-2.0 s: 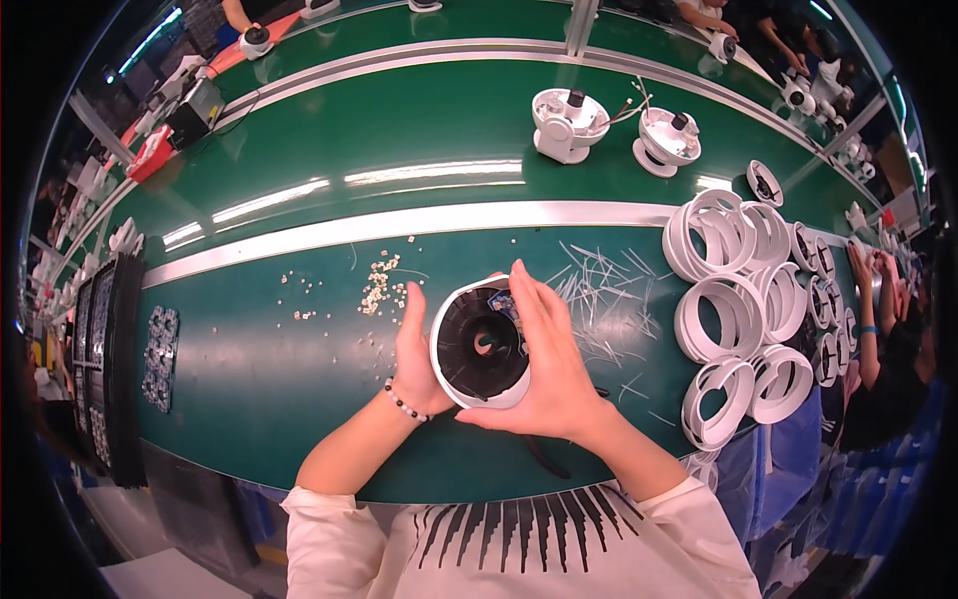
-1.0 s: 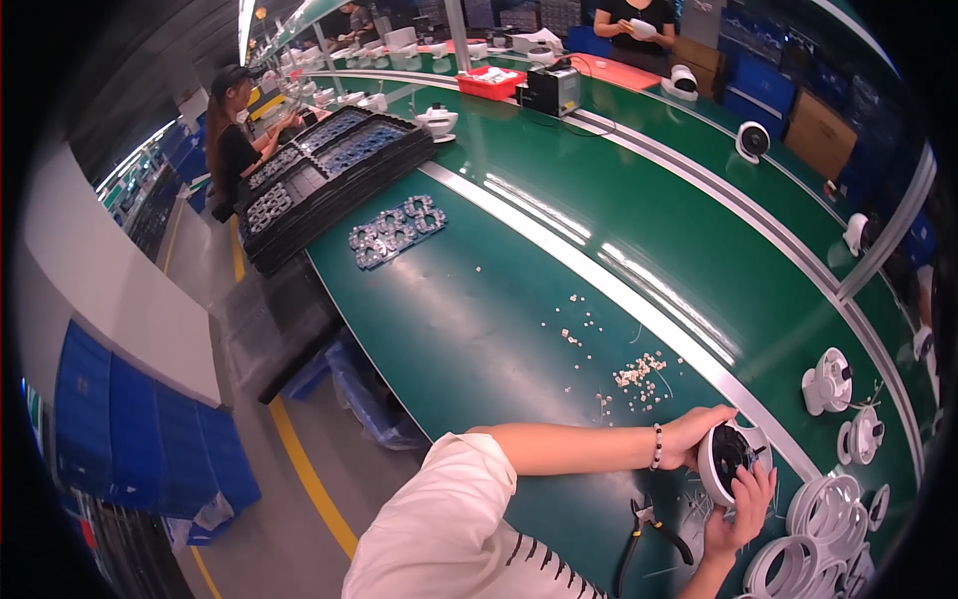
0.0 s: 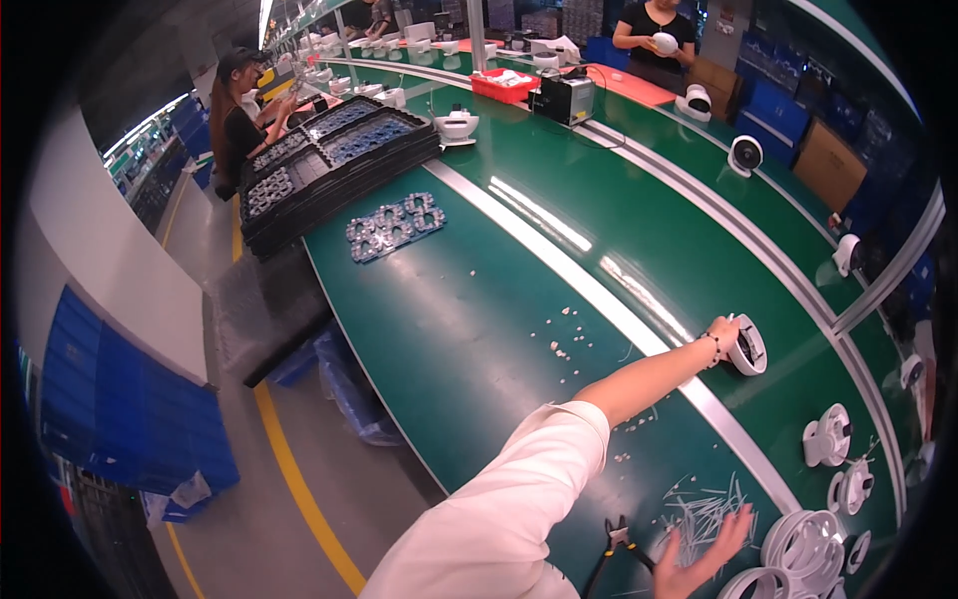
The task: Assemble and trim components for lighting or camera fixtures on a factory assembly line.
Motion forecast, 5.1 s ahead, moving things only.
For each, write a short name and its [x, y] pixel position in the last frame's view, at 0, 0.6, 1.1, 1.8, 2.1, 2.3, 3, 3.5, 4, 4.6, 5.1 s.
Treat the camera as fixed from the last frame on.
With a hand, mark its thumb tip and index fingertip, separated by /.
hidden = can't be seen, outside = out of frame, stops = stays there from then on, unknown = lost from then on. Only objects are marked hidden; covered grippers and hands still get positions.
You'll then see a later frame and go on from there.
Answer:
white ring cover with black insert: [747, 344] [836, 445] stops
blue LED circuit board panel: [395, 226] [395, 226] [395, 226] [395, 226] [395, 226] [395, 226] [395, 223] [459, 309] [431, 266] [425, 254] [485, 321]
left hand: [732, 315]/[728, 324] [320, 197]/[306, 196] [247, 245]/[264, 245] [238, 259]/[243, 248] [237, 264]/[243, 251] [233, 261]/[243, 250] [418, 248]/[400, 221] [468, 358]/[466, 338] [445, 298]/[440, 285] [504, 267]/[494, 245] [495, 342]/[489, 313]
right hand: [683, 525]/[731, 507] [471, 541]/[477, 488] [461, 513]/[460, 472] [461, 515]/[458, 473] [459, 508]/[456, 469] [456, 501]/[455, 465] [448, 508]/[447, 478] [519, 544]/[526, 524] [546, 557]/[555, 534] [564, 556]/[570, 541] unknown

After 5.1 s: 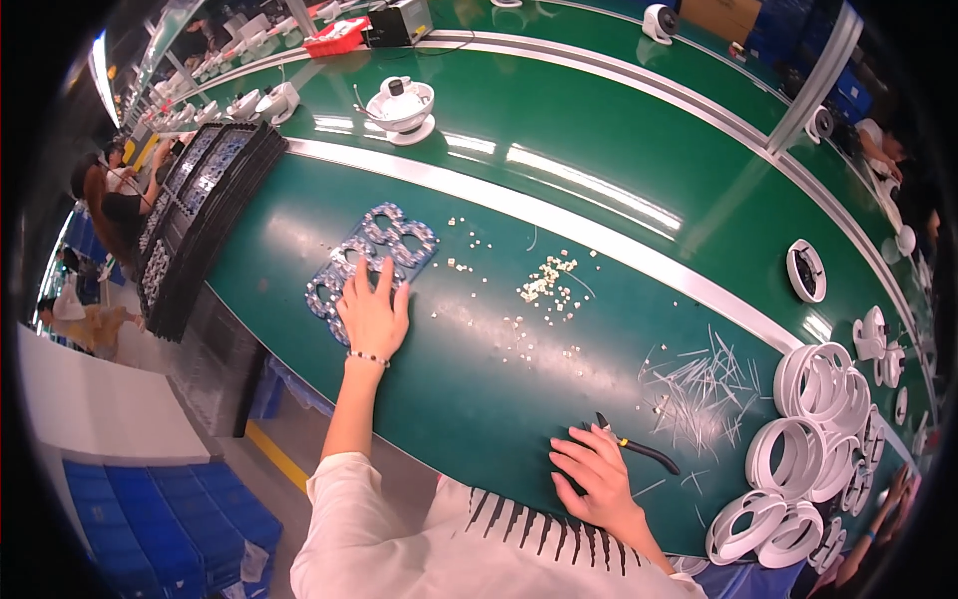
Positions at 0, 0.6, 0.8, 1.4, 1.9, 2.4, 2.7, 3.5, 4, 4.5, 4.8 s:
black and yellow cutting pliers: [620, 440] [620, 440] [620, 440] [620, 440] [620, 440] [620, 440] [620, 440] [620, 440] [620, 451] [688, 352] [650, 276]
white camera housing with lens: [401, 109] [401, 109] [401, 109] [401, 109] [401, 109] [401, 109] [401, 109] [401, 109] [401, 109] [586, 151] [569, 154]
left hand: [397, 284]/[381, 258] [399, 235]/[398, 229] [350, 214]/[351, 208] [346, 245]/[346, 237] [327, 258]/[332, 250] [319, 288]/[315, 282] [328, 288]/[324, 286] [366, 280]/[368, 271] [439, 257]/[443, 230] [598, 169]/[597, 166] [582, 169]/[579, 163]

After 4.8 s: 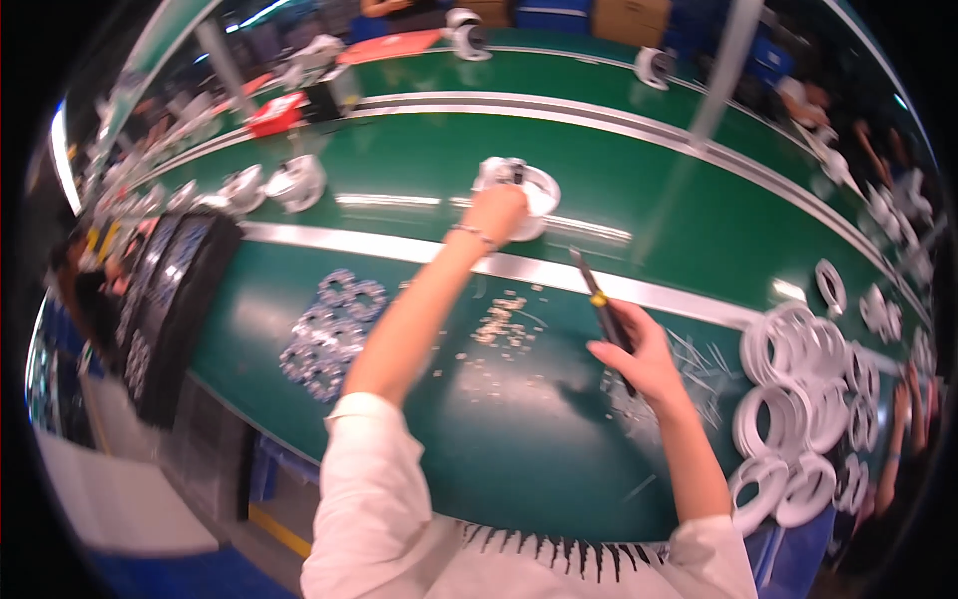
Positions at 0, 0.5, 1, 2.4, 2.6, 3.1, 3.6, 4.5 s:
black and yellow cutting pliers: [599, 299] [586, 250] [582, 234] [527, 475] stops
white camera housing with lens: [518, 198] [562, 205] [590, 207] [684, 283] stops
left hand: [525, 214]/[522, 209] [531, 212]/[536, 209] [555, 201]/[553, 195] [335, 370]/[332, 367] [333, 368]/[330, 368] [336, 370]/[332, 369] [350, 381]/[350, 366] [343, 382]/[337, 380]
right hand: [593, 351]/[608, 304] [585, 290]/[609, 251] [587, 274]/[605, 242] [544, 509]/[547, 466] [541, 503]/[542, 462] stops

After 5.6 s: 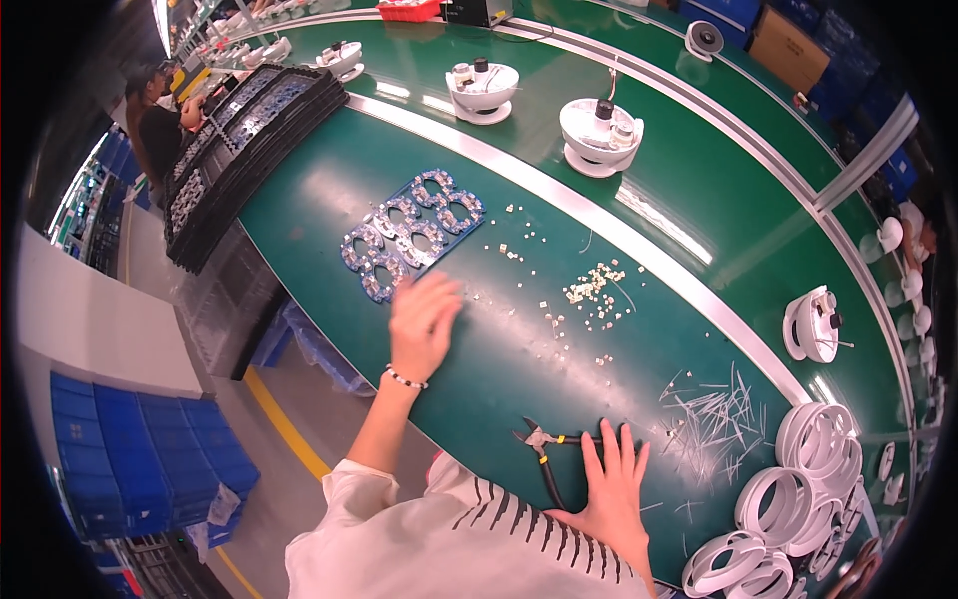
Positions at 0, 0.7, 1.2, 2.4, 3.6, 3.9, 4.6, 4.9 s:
blue LED circuit board panel: [412, 235] [412, 235] [412, 235] [412, 235] [431, 230] [423, 235] [417, 233] [424, 232]
black and yellow cutting pliers: [551, 448] [551, 448] [551, 448] [740, 136] [836, 146] [800, 226] [770, 212] [738, 167]
left hand: [443, 298]/[448, 295] [374, 279]/[371, 273] [378, 281]/[375, 274] [382, 282]/[382, 276] [387, 269]/[391, 258] [384, 287]/[386, 277] [378, 291]/[377, 289] [384, 291]/[385, 289]
right hand: [552, 508]/[588, 439] [566, 502]/[589, 445] [566, 502]/[589, 447] [778, 160]/[767, 132] [835, 176]/[841, 137] [813, 255]/[824, 205] [786, 251]/[796, 200] [779, 187]/[764, 154]

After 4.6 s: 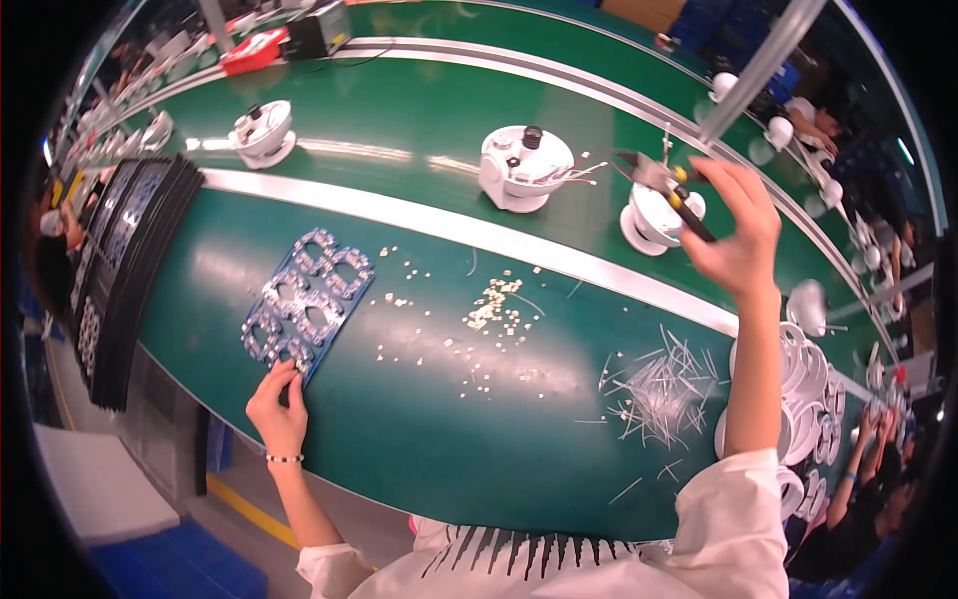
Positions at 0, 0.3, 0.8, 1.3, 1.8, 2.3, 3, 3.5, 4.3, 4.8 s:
black and yellow cutting pliers: [672, 184] [623, 138] [615, 159] [636, 180] [678, 120] [632, 378] [516, 477] stops
left hand: [292, 377]/[290, 375] [298, 375]/[298, 371] [298, 379]/[298, 376] [300, 376]/[299, 373] [295, 373]/[295, 371] [295, 362]/[294, 365] [264, 345]/[263, 337] [281, 332]/[276, 332] [276, 333]/[273, 337] [307, 336]/[310, 334]
right hand: [698, 216]/[699, 162] [673, 145]/[650, 117] [658, 144]/[642, 137] [673, 167]/[660, 159] [728, 148]/[721, 118] [645, 399]/[654, 358] [536, 488]/[532, 453] unknown

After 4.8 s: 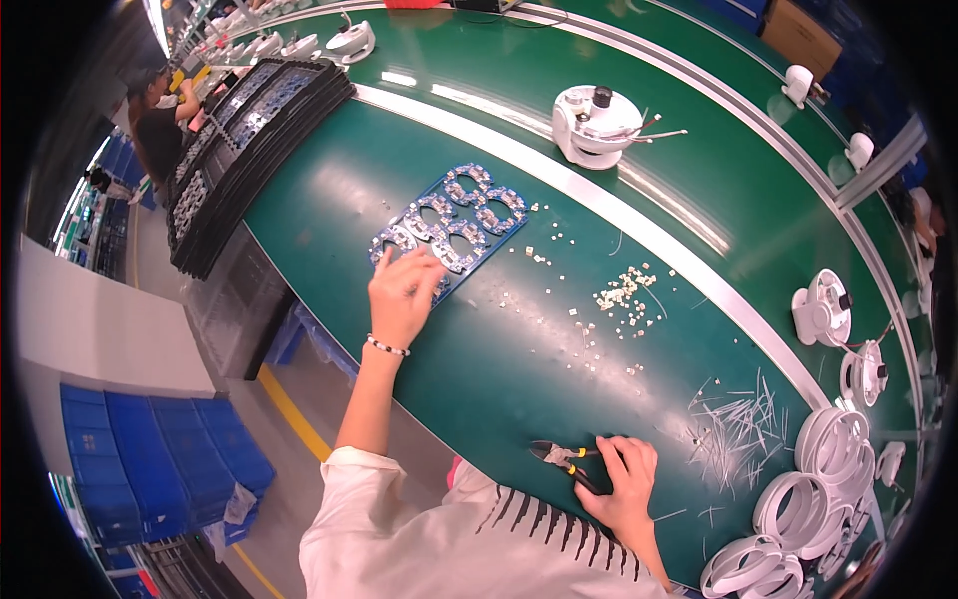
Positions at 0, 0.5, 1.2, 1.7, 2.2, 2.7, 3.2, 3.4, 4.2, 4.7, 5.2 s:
black and yellow cutting pliers: [575, 460] [569, 460] [560, 461] [556, 457] [559, 458] [801, 190] [773, 212] [774, 227] [798, 259] [806, 279] [919, 294]
left hand: [425, 263]/[427, 263] [380, 241]/[372, 240] [364, 239]/[357, 238] [358, 247]/[353, 245] [353, 241]/[347, 236] [489, 287]/[505, 266] [483, 294]/[498, 277] [482, 295]/[497, 278] [478, 294]/[493, 278] [475, 292]/[488, 278] [454, 279]/[464, 264]

